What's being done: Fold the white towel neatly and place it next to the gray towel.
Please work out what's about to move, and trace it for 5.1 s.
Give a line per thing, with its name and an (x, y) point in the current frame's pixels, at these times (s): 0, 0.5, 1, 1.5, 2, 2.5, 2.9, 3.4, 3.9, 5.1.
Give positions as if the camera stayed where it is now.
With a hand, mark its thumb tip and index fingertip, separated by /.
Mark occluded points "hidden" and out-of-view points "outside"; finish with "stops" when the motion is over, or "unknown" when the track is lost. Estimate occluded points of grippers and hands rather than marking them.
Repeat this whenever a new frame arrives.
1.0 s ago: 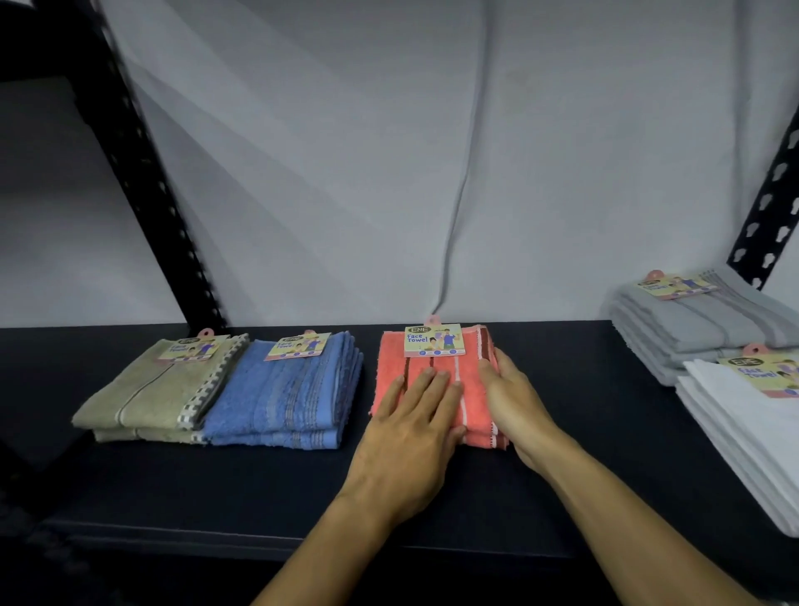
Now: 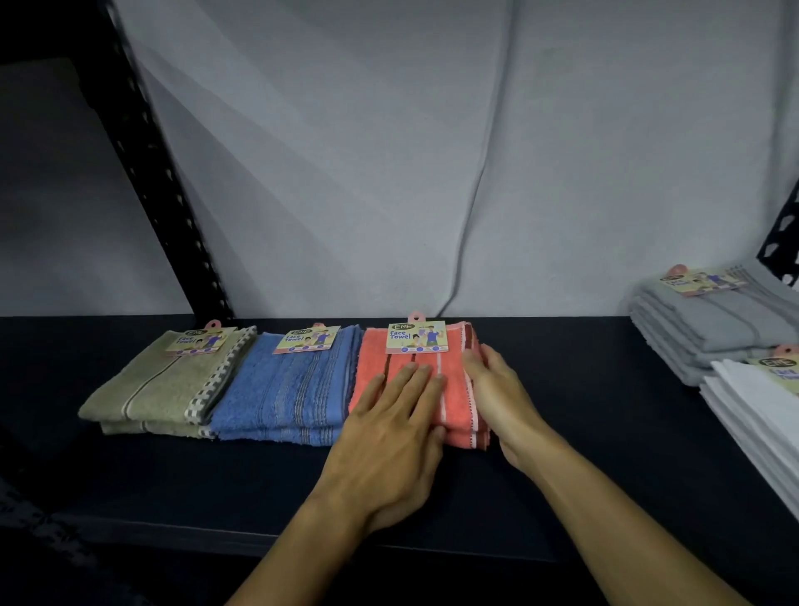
white towel pack: (768, 431) (768, 431) outside outside (674, 430) (587, 394) (594, 394) (575, 389) (562, 384) (542, 383)
left hand: (440, 427)/(437, 375) (687, 471)/(678, 399) outside outside (572, 554)/(638, 475) (515, 505)/(555, 422) (635, 475)/(597, 414) (574, 470)/(580, 407) (580, 441)/(568, 399) (707, 366)/(729, 310)
right hand: (465, 346)/(466, 339) outside/(758, 388) outside outside (760, 564)/(706, 454) (642, 494)/(608, 412) (672, 385)/(668, 350) (649, 383)/(621, 361) (628, 373)/(609, 350) outside/(781, 299)

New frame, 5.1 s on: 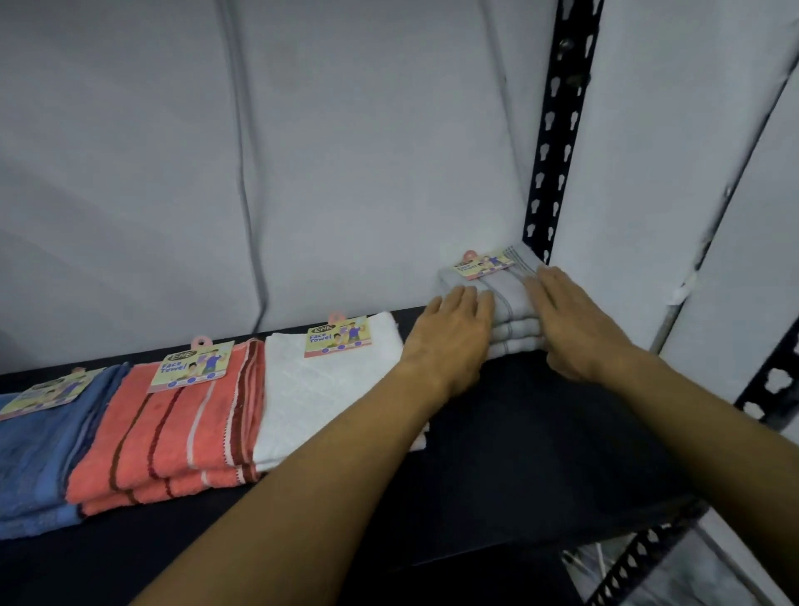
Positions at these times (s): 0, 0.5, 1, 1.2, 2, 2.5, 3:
gray striped towel pack: (497, 297) (503, 292) (505, 330) (515, 355) (522, 363) (498, 355) (485, 356)
left hand: (475, 345)/(485, 291) (494, 336)/(503, 304) (495, 387)/(512, 349) (490, 427)/(514, 380) (546, 444)/(535, 365) (525, 430)/(507, 359) (504, 429)/(495, 358)
right hand: (550, 348)/(529, 274) (547, 354)/(518, 294) (563, 403)/(533, 343) (572, 431)/(545, 366) (574, 337)/(549, 346) (547, 326)/(522, 334) (534, 325)/(512, 333)

